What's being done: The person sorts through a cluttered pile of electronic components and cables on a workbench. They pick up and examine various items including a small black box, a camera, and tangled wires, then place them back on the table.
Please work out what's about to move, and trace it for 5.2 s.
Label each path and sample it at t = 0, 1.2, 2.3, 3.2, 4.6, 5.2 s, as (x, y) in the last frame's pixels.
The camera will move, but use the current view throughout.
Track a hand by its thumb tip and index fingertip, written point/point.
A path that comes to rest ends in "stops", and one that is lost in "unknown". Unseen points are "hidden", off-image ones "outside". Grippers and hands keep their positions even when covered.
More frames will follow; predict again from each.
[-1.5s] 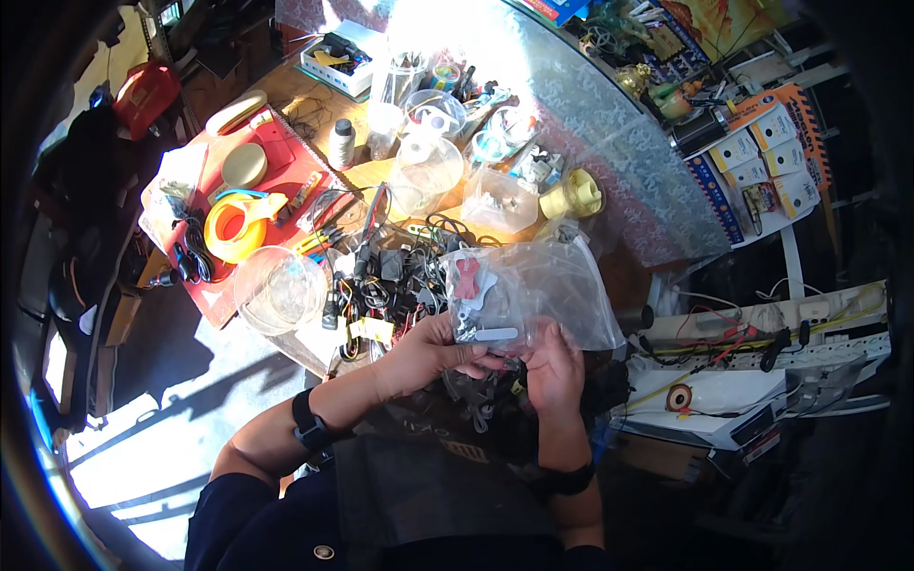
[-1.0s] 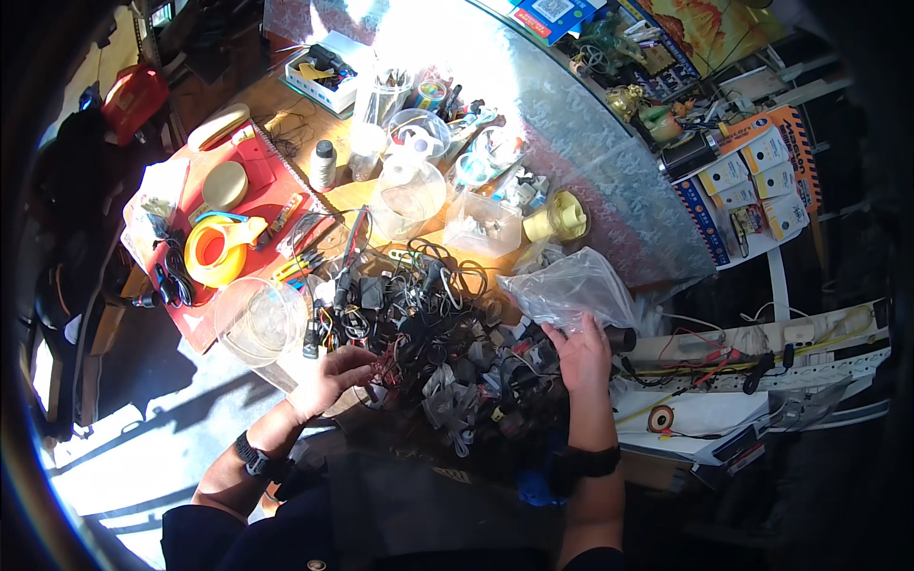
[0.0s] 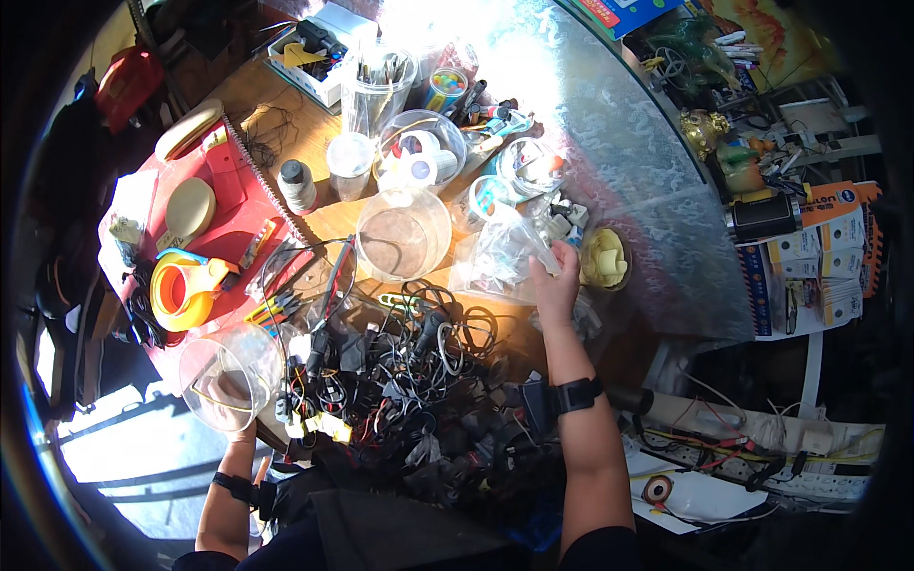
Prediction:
large clear zip bag of small parts: (506, 254) (485, 268) (499, 264) stops
small clear bag with white parts: hidden hidden (424, 448) (458, 438) (435, 448) (411, 419)
small clear plastic pouch: hidden hidden hidden (460, 443) (451, 461) (444, 456)
left hand: (227, 382)/(220, 376) (229, 383)/(220, 380) (228, 375)/(219, 370) (406, 448)/(411, 430) (425, 428)/(432, 422) (408, 410)/(426, 411)
right hand: (534, 260)/(552, 244) (493, 262)/(499, 258) (442, 463)/(442, 452) (478, 452)/(488, 435) (487, 473)/(487, 475) (472, 461)/(474, 452)

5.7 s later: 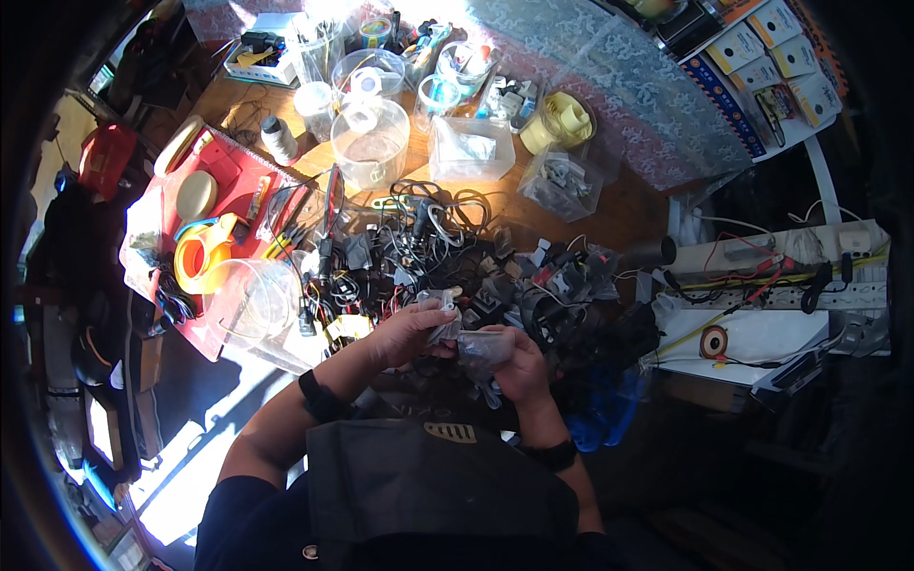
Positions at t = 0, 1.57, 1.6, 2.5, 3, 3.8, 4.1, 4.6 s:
small clear bag with white parts: (438, 314) (426, 294) (425, 294) (487, 367) (517, 368) (509, 358) (514, 355) (517, 336)
small clear plastic pouch: (483, 350) (545, 292) (548, 289) (532, 271) stops
tiny clear packet with dark part: hidden hidden hidden hidden hidden (433, 291) (433, 289) (438, 309)
left hand: (450, 308)/(461, 311) (446, 316)/(452, 303) (445, 314)/(450, 301) (474, 370)/(487, 349) (425, 341)/(442, 330) (435, 303)/(441, 295) (436, 288)/(433, 284) (431, 307)/(442, 290)
right hand: (505, 342)/(496, 337) (565, 296)/(565, 274) (569, 292)/(569, 270) (492, 348)/(470, 338) (520, 363)/(515, 349) (507, 358)/(502, 344) (512, 357)/(505, 344) (516, 341)/(508, 329)

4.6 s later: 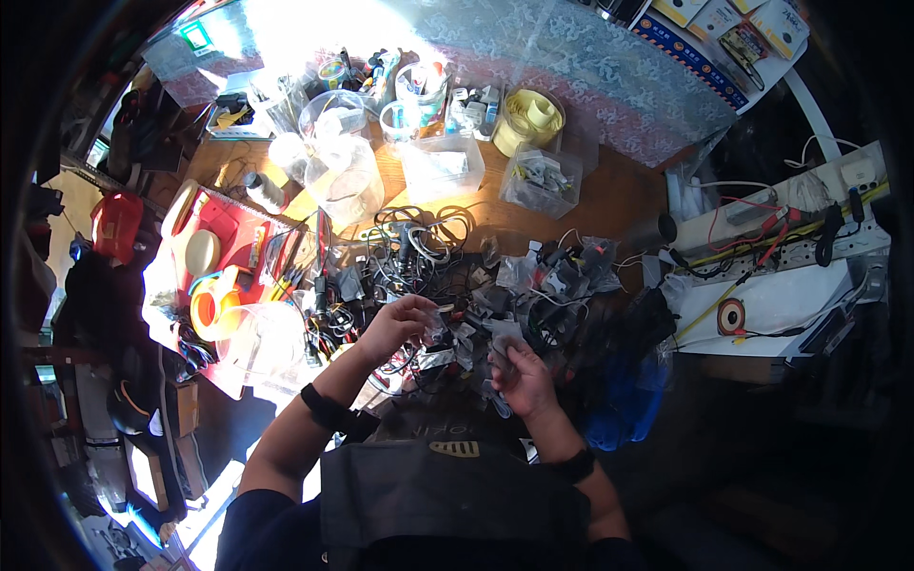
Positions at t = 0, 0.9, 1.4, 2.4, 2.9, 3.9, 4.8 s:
small clear bag with white parts: (504, 344) (500, 239) (517, 254) (566, 196) (540, 175) stops
tiny clear packet with dark part: (433, 327) (425, 337) (430, 340) (422, 341) (420, 340) (389, 325) (395, 321)
left hand: (425, 326)/(435, 309) (424, 337)/(434, 327) (427, 341)/(436, 330) (421, 344)/(428, 334) (421, 343)/(427, 334) (381, 343)/(383, 331) (385, 363)/(390, 357)
right hand: (513, 348)/(504, 337) (500, 248)/(505, 230) (515, 258)/(519, 245) (576, 204)/(578, 202) (527, 242)/(525, 229) (512, 360)/(507, 342) (550, 333)/(552, 315)

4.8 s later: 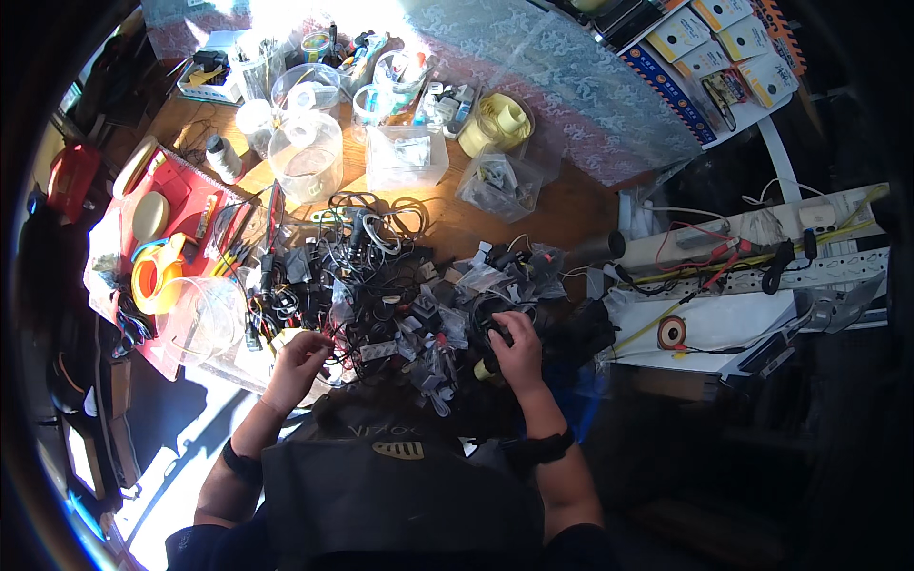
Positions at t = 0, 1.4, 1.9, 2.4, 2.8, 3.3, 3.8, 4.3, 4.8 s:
black power adapter with cord: hidden (636, 307) (495, 321) (455, 326) (412, 299) (427, 302) (442, 314) (443, 311) (388, 337)
flat dark square in clear bag: hidden (599, 314) (457, 324) (426, 335) (434, 358) (416, 359) (424, 364) hidden hidden
left hand: (327, 352)/(333, 346) (343, 338)/(346, 332) (422, 354)/(438, 332) (392, 339)/(415, 330) (355, 303)/(375, 305) (358, 307)/(385, 307) (378, 324)/(404, 325) (303, 323)/(361, 302) (339, 352)/(356, 328)
right hand: (495, 333)/(498, 316) (647, 330)/(649, 307) (515, 332)/(507, 309) (466, 352)/(477, 316) (469, 363)/(466, 328) (474, 326)/(456, 303) (474, 331)/(461, 309) (476, 333)/(454, 315) (415, 363)/(407, 337)

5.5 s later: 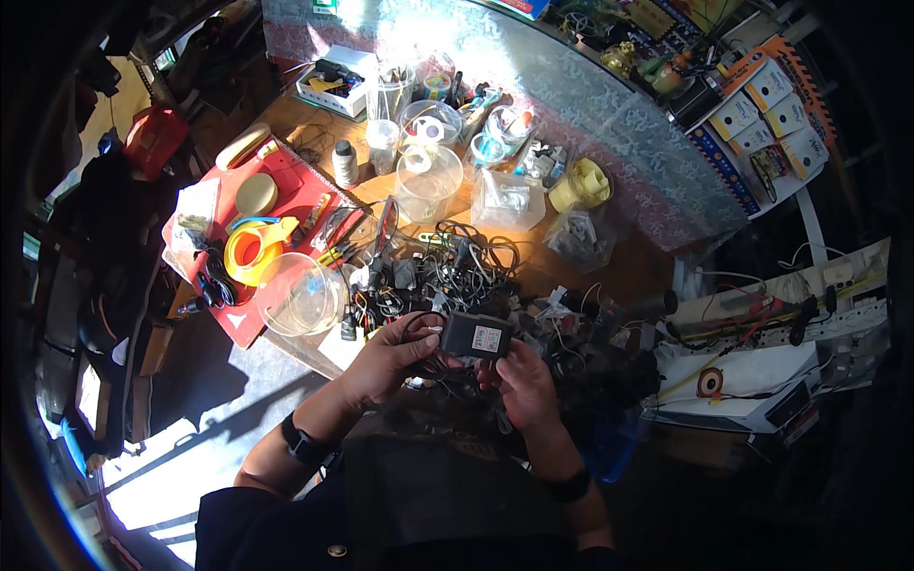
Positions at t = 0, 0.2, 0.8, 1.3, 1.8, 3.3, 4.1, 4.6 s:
black power adapter with cord: (476, 337) (475, 335) (318, 273) (300, 287) (293, 291) stops
clear bag with black and red parts: (617, 320) (617, 320) (617, 320) (617, 320) (614, 316) (482, 357) (233, 252) (247, 237)
left hand: (434, 338)/(448, 324) (433, 335)/(448, 325) (280, 288)/(286, 267) (284, 287)/(291, 274) (266, 288)/(266, 273) (452, 389)/(461, 356) (255, 266)/(245, 264) (270, 255)/(263, 255)
right hand: (501, 362)/(492, 341) (501, 359)/(492, 339) (537, 375)/(528, 366) (526, 376)/(517, 367) (603, 329)/(611, 329) (494, 368)/(489, 343) (493, 385)/(484, 376) (488, 388)/(478, 380)

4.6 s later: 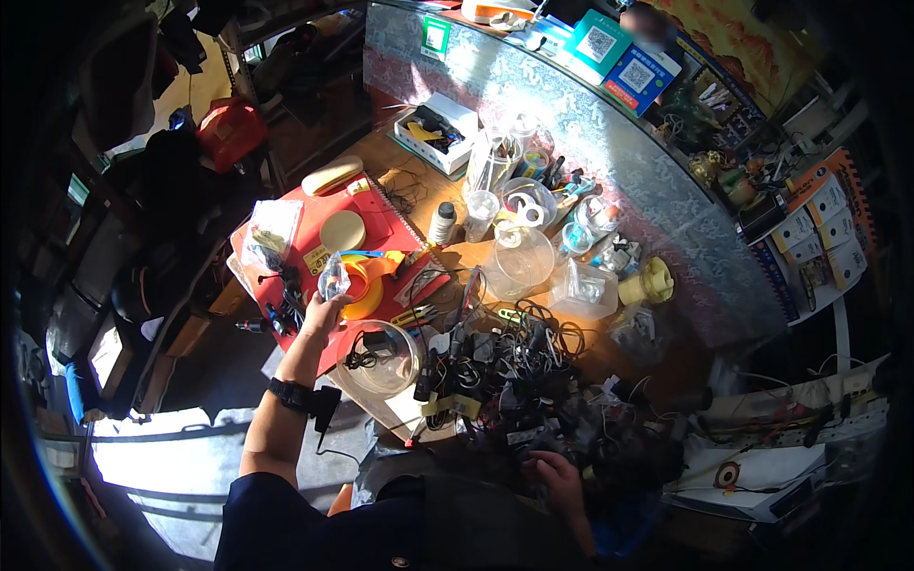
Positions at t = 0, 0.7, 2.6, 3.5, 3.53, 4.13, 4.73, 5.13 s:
clear bag with black and red parts: (333, 277) (296, 299) (202, 313) (270, 282) (272, 283) (300, 303) (302, 315) (305, 317)
small camera with yellow-taped cable bundle: hidden hidden (582, 473) (618, 467) (622, 466) (634, 473) (634, 476) (626, 481)
coiled black cable: (290, 297) hidden (228, 302) (304, 321) (304, 321) hidden hidden hidden
left hand: (350, 297)/(339, 294) (315, 312)/(285, 314) (186, 285)/(194, 283) (273, 285)/(271, 279) (278, 287)/(275, 281) (306, 309)/(287, 282) (294, 325)/(284, 301) (299, 326)/(286, 305)
right hand: (542, 463)/(533, 454) (542, 458)/(533, 451) (595, 493)/(594, 487) (626, 474)/(625, 467) (629, 472)/(628, 466) (640, 473)/(641, 461) (660, 470)/(647, 444) (657, 474)/(641, 437)

